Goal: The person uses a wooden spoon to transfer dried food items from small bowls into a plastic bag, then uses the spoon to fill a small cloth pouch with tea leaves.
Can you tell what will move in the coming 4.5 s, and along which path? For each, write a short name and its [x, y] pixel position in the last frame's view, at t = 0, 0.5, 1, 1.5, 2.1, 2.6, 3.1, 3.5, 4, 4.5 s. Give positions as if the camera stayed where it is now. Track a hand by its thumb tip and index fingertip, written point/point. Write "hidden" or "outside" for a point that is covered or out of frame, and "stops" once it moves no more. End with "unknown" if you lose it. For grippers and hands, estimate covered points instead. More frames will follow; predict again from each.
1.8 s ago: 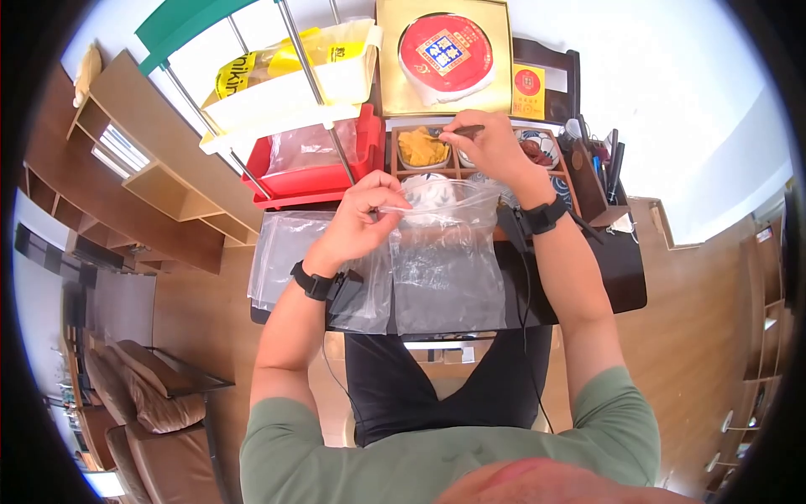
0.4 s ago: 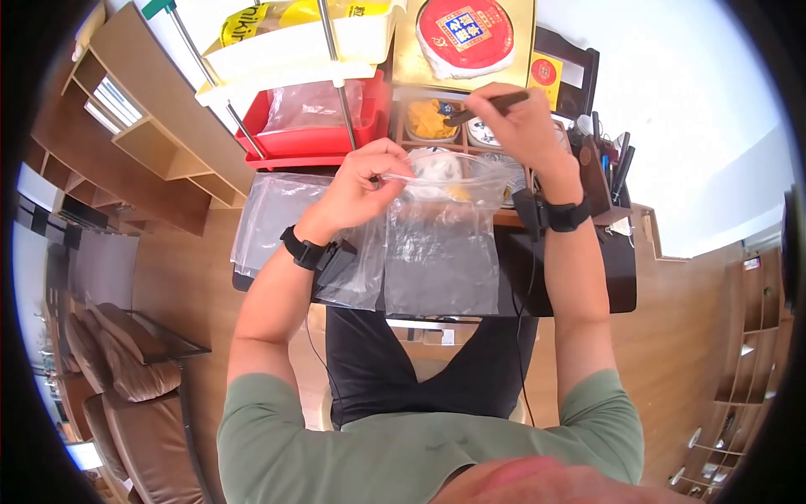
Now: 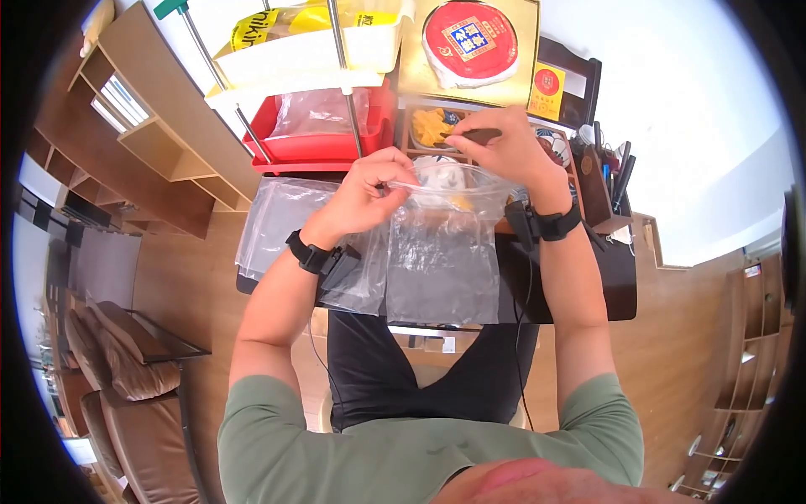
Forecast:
dark wooden tongs: [476, 135] [475, 133] [479, 138] [472, 143] [475, 133] [484, 121] [520, 137] [507, 144] [508, 144] [501, 156]
yellow dried food slice: hidden hidden hidden hidden hidden [448, 124] [456, 169] [458, 196] hidden hidden
right hand: [455, 139]/[457, 136] [453, 139]/[456, 130] [459, 143]/[459, 134] [456, 147]/[456, 138] [456, 136]/[456, 127] [467, 119]/[460, 107] [507, 136]/[498, 127] [493, 146]/[495, 148] [488, 158]/[489, 154] [488, 162]/[493, 159]

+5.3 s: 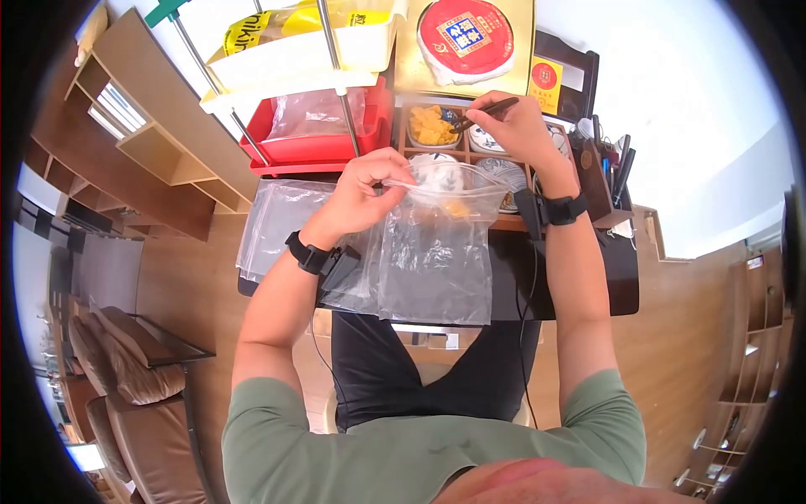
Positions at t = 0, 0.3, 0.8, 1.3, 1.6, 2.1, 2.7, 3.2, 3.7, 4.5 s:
dark wooden tongs: [486, 113] [483, 114] [484, 116] [478, 118] [478, 119] [487, 114] [493, 148] [473, 114] [465, 122] [493, 126]
yellow dried food slice: hidden hidden hidden hidden hidden [445, 125] [446, 199] [454, 217] stops
yellow dried food slice: hidden hidden hidden hidden hidden hidden hidden hidden [428, 136] [447, 198]
right hand: [472, 114]/[474, 111] [471, 117]/[472, 114] [466, 125]/[466, 120] [463, 126]/[468, 120] [462, 128]/[466, 123] [472, 118]/[474, 115] [480, 155]/[483, 153] [463, 114]/[464, 111] [451, 126]/[455, 124] [482, 123]/[483, 126]

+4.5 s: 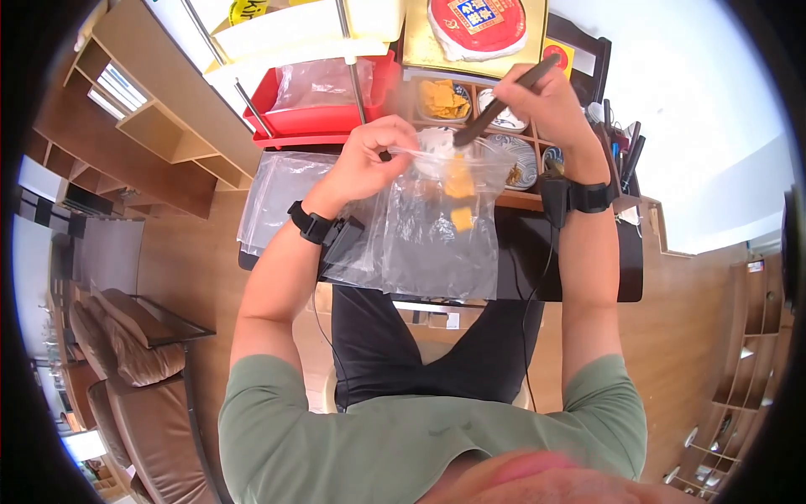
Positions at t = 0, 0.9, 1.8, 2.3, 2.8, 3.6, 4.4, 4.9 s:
dark wooden tongs: [506, 100] [478, 105] [480, 97] [478, 107] [481, 103] [482, 99] [492, 88] [521, 93]
yellow dried food slice: hidden hidden hidden hidden hidden hidden [453, 98] [455, 119]
right hand: [495, 95]/[495, 99] [462, 108]/[463, 99] [468, 99]/[468, 90] [465, 111]/[463, 101] [463, 105]/[463, 99] [467, 101]/[467, 92] [479, 85]/[472, 70] [515, 84]/[503, 66]

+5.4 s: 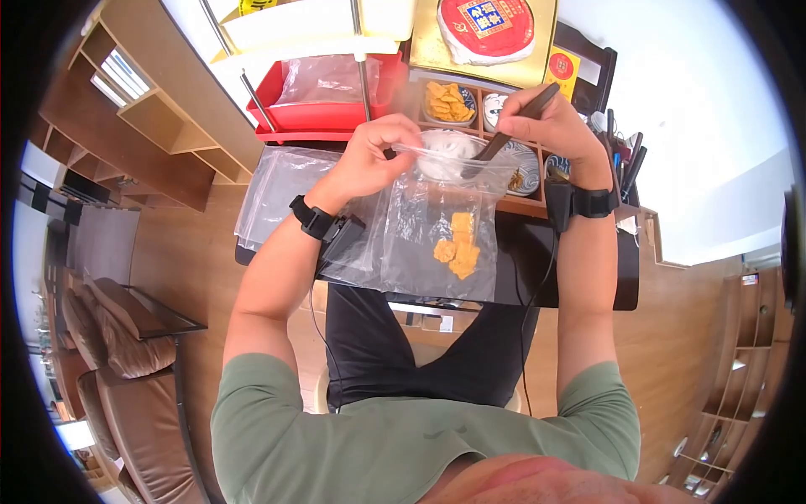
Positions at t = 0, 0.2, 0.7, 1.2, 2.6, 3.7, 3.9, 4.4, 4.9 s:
dark wooden tongs: [511, 130] [509, 87] [496, 94] [501, 92] [498, 92] [498, 87] [496, 91] [488, 91] [505, 86]
yellow dried food slice: hidden hidden hidden hidden [456, 113] [452, 205] stops
right hand: [501, 119]/[501, 121] [498, 88]/[497, 89] [488, 92]/[492, 91] [492, 85]/[493, 88] [491, 84]/[490, 87] [491, 83]/[493, 81] [480, 93]/[483, 86] [478, 92]/[478, 84] [495, 81]/[494, 69]

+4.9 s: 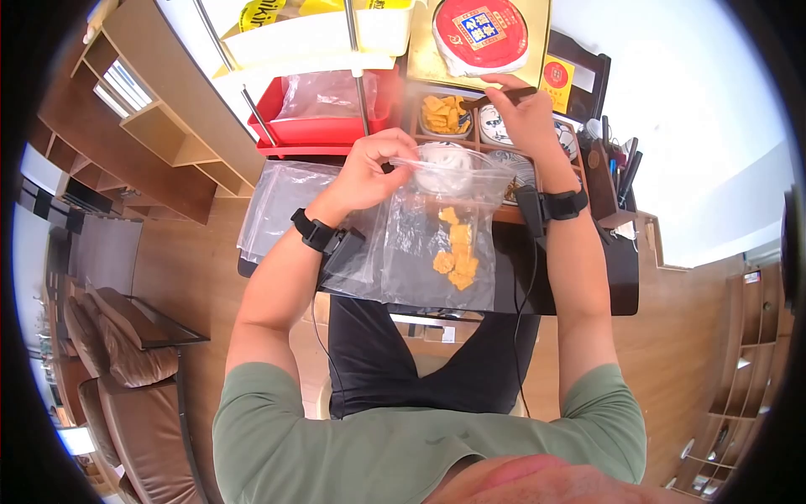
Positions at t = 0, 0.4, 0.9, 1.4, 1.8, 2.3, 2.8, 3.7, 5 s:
dark wooden tongs: [499, 97] [527, 103] [505, 109] [482, 112] [488, 106] [490, 103] [493, 103] [507, 127] [481, 104]
yellow dried food slice: [457, 110] [462, 127] [461, 238] hidden hidden hidden hidden hidden hidden
yellow dried food slice: hidden hidden hidden hidden hidden hidden [459, 115] [467, 219] [467, 219]
right hand: [489, 93]/[488, 81] [526, 93]/[513, 81] [502, 102]/[499, 107] [470, 116]/[473, 112] [476, 107]/[472, 98] [478, 103]/[477, 99] [484, 96]/[483, 90] [498, 121]/[500, 126] [470, 101]/[474, 96]

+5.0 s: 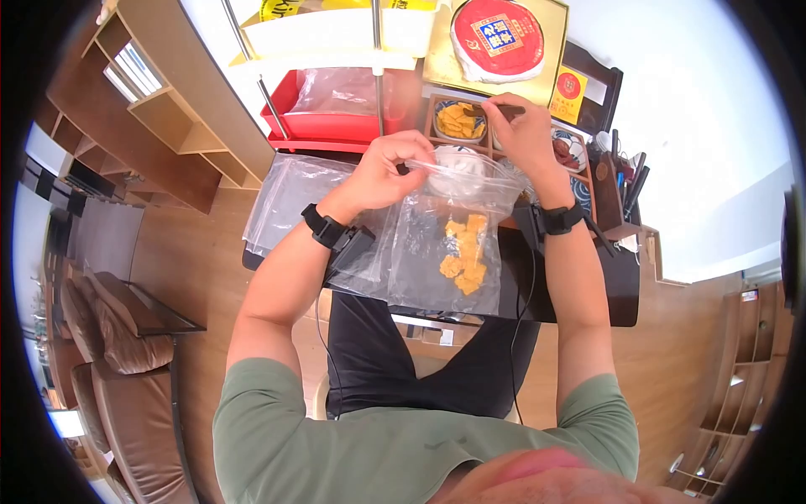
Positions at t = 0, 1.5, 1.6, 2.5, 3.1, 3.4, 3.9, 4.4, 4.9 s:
dark wooden tongs: [497, 111] [525, 108] [518, 107] [499, 120] [531, 109] [531, 140] [526, 108] [492, 117] [498, 115]
yellow dried food slice: hidden hidden hidden hidden [473, 118] [468, 175] hidden hidden hidden
right hand: [488, 107]/[491, 103] [515, 107]/[516, 110] [511, 103]/[512, 104] [484, 120]/[481, 110] [524, 104]/[516, 95] [533, 131]/[524, 124] [517, 110]/[515, 110] [475, 119]/[476, 112] [477, 116]/[481, 108]

